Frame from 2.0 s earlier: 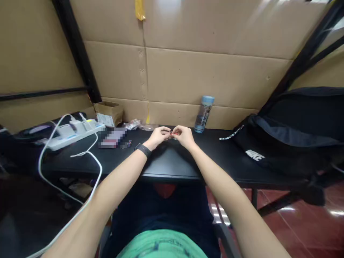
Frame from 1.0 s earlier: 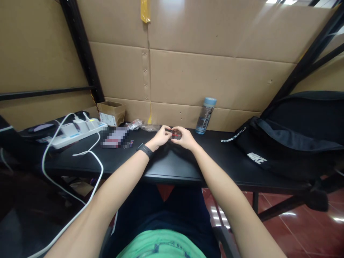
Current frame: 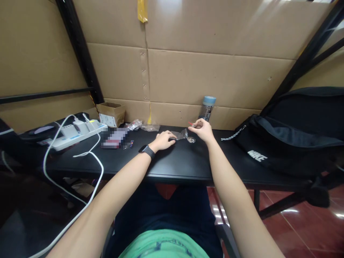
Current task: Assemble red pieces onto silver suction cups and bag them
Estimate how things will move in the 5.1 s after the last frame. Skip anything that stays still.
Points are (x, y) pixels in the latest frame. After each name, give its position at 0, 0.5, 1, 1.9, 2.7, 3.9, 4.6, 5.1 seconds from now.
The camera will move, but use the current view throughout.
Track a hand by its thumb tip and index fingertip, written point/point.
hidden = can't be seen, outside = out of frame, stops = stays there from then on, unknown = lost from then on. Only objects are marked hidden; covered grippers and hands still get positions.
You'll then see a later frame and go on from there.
silver suction cup: (191, 125) (188, 136) (177, 148) stops
silver suction cup: hidden hidden hidden (189, 139) (179, 130) (176, 131) stops
small red piece: (193, 125) (188, 134) (178, 144) stops
small red piece: hidden hidden hidden (163, 138) (171, 132) (173, 132) stops
small clear plastic bag: (181, 134) (174, 130) (174, 130) (174, 130) (174, 130) hidden hidden hidden
left hand: (174, 142)/(177, 139) (175, 143)/(176, 137) (159, 137)/(160, 135) (163, 137)/(162, 138) (172, 132)/(169, 133) (176, 133)/(175, 130) (172, 132)/(173, 132) (174, 131)/(174, 131)
right hand: (189, 128)/(195, 125) (186, 140)/(192, 138) (178, 147)/(180, 144) (190, 143)/(188, 138) (179, 134)/(180, 127) (174, 137)/(175, 128) (174, 137)/(175, 129) (175, 133)/(176, 131)

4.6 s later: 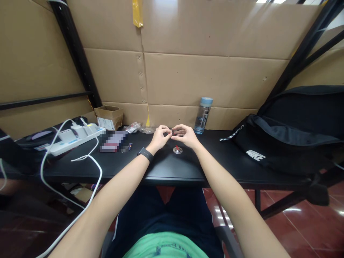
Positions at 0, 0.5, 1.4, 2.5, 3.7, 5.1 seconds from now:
left hand: (171, 134)/(172, 134) (172, 133)/(172, 133) (173, 134)/(173, 136) (175, 142)/(174, 132) (174, 140)/(173, 131) (174, 137)/(172, 132)
right hand: (172, 139)/(174, 130) (174, 134)/(175, 133) (176, 137)/(176, 137) (176, 136)/(175, 136) (176, 137)/(176, 134) (176, 134)/(174, 134)

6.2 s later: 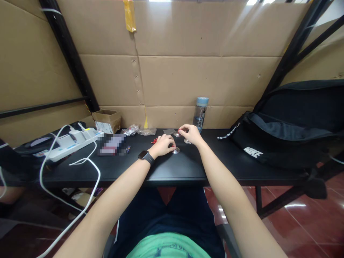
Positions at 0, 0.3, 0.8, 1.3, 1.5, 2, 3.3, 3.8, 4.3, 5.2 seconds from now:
silver suction cup: (176, 150) (173, 143) (170, 138) (171, 139) (170, 139) (170, 143) (168, 142) stops
silver suction cup: (177, 134) (176, 137) (176, 137) (173, 139) (173, 138) (172, 143) (170, 142) stops
small red piece: (175, 147) (171, 141) (167, 137) (168, 139) (167, 138) hidden hidden hidden hidden hidden
small red piece: (180, 133) (178, 135) (179, 137) (176, 140) (176, 139) (173, 143) hidden hidden (173, 145) (172, 141)
left hand: (175, 148)/(174, 148) (172, 141)/(171, 142) (168, 136)/(168, 138) (168, 139)/(168, 139) (167, 139)/(167, 139) (168, 142)/(169, 142) (169, 143)/(166, 140) (169, 143)/(169, 142) (167, 141)/(168, 141) (168, 143)/(165, 144)
right hand: (180, 131)/(179, 132) (178, 134)/(177, 135) (179, 135)/(178, 136) (178, 140)/(177, 139) (178, 139)/(177, 138) (174, 144)/(175, 142) (169, 146)/(169, 142) (170, 145)/(170, 142) (171, 142)/(171, 141) (169, 147)/(167, 137)

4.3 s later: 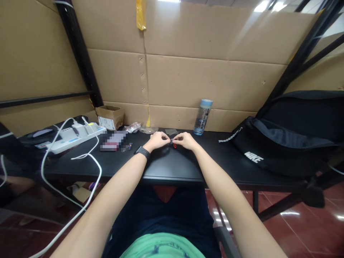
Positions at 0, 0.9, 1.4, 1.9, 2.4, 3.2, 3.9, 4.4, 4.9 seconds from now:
silver suction cup: (171, 141) (170, 140) (182, 132) (192, 130) (190, 131) (183, 145) (180, 146) hidden hidden
silver suction cup: (173, 141) (171, 140) (183, 132) (193, 130) (191, 132) (184, 146) (181, 146) hidden hidden
small red piece: (175, 145) (174, 141) (185, 133) (194, 131) (193, 132) (186, 143) (183, 146) hidden hidden
small clear plastic bag: (171, 132) (171, 132) (171, 132) (176, 132) (178, 139) stops
left hand: (169, 140)/(170, 141) (170, 142)/(167, 143) (167, 138)/(167, 137) (170, 140)/(173, 137) (177, 152)/(181, 148) (179, 155)/(183, 150) (179, 157)/(183, 151) unknown
right hand: (173, 142)/(173, 141) (170, 147)/(169, 137) (181, 136)/(181, 129) (190, 134)/(190, 128) (188, 135)/(188, 129) (187, 149)/(187, 147) (185, 148)/(184, 146) (176, 145)/(182, 142) (177, 141)/(181, 138)

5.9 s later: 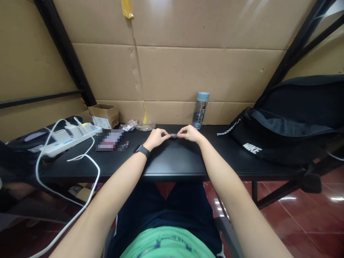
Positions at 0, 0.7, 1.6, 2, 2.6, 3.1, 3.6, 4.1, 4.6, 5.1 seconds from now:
small clear plastic bag: (174, 136) (173, 136) (171, 134) (165, 126) (163, 126) (164, 125) (140, 107) (133, 120) (132, 121) (128, 123)
left hand: (170, 136)/(169, 137) (167, 136)/(168, 132) (170, 139)/(169, 139) (171, 131)/(169, 130) (171, 134)/(173, 124) (171, 129)/(173, 132) (147, 114)/(148, 118) (131, 123)/(131, 126) (132, 126)/(133, 125) (149, 131)/(149, 126)
right hand: (178, 136)/(178, 136) (178, 137)/(176, 131) (174, 137)/(173, 136) (171, 133)/(173, 127) (172, 130)/(175, 125) (174, 128)/(175, 124) (176, 127)/(175, 123) (174, 129)/(173, 125) (173, 133)/(172, 129) (173, 132)/(173, 129)

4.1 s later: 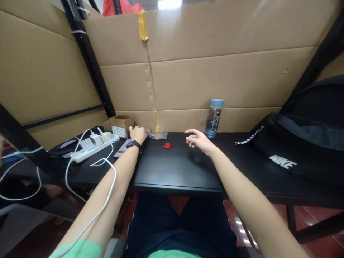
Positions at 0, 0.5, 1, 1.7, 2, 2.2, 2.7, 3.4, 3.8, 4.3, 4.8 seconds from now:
small clear plastic bag: (159, 135) (159, 135) (162, 135) (162, 130) (183, 137) (186, 141) (186, 141) (186, 141) (186, 141) (186, 141) hidden
silver suction cup: hidden hidden hidden hidden (200, 145) (199, 145) (201, 145) (201, 140) (195, 134) (183, 139) (181, 138)
small red piece: hidden hidden hidden hidden hidden hidden hidden (175, 148) (176, 144) (179, 139) (180, 137)
left hand: (145, 132)/(144, 134) (146, 134)/(146, 133) (161, 139)/(161, 134) (160, 130)/(162, 128) (180, 141)/(183, 141) (173, 142)/(178, 139) (163, 143)/(170, 143) (176, 148)/(176, 149) (176, 142)/(177, 144) (179, 140)/(179, 140) (179, 139)/(179, 140)
right hand: (186, 139)/(185, 134) (185, 142)/(184, 138) (186, 141)/(185, 138) (194, 138)/(192, 135) (202, 144)/(201, 139) (200, 149)/(199, 142) (202, 149)/(200, 142) (202, 143)/(201, 137) (194, 139)/(193, 130) (184, 145)/(182, 135) (181, 146)/(180, 135)

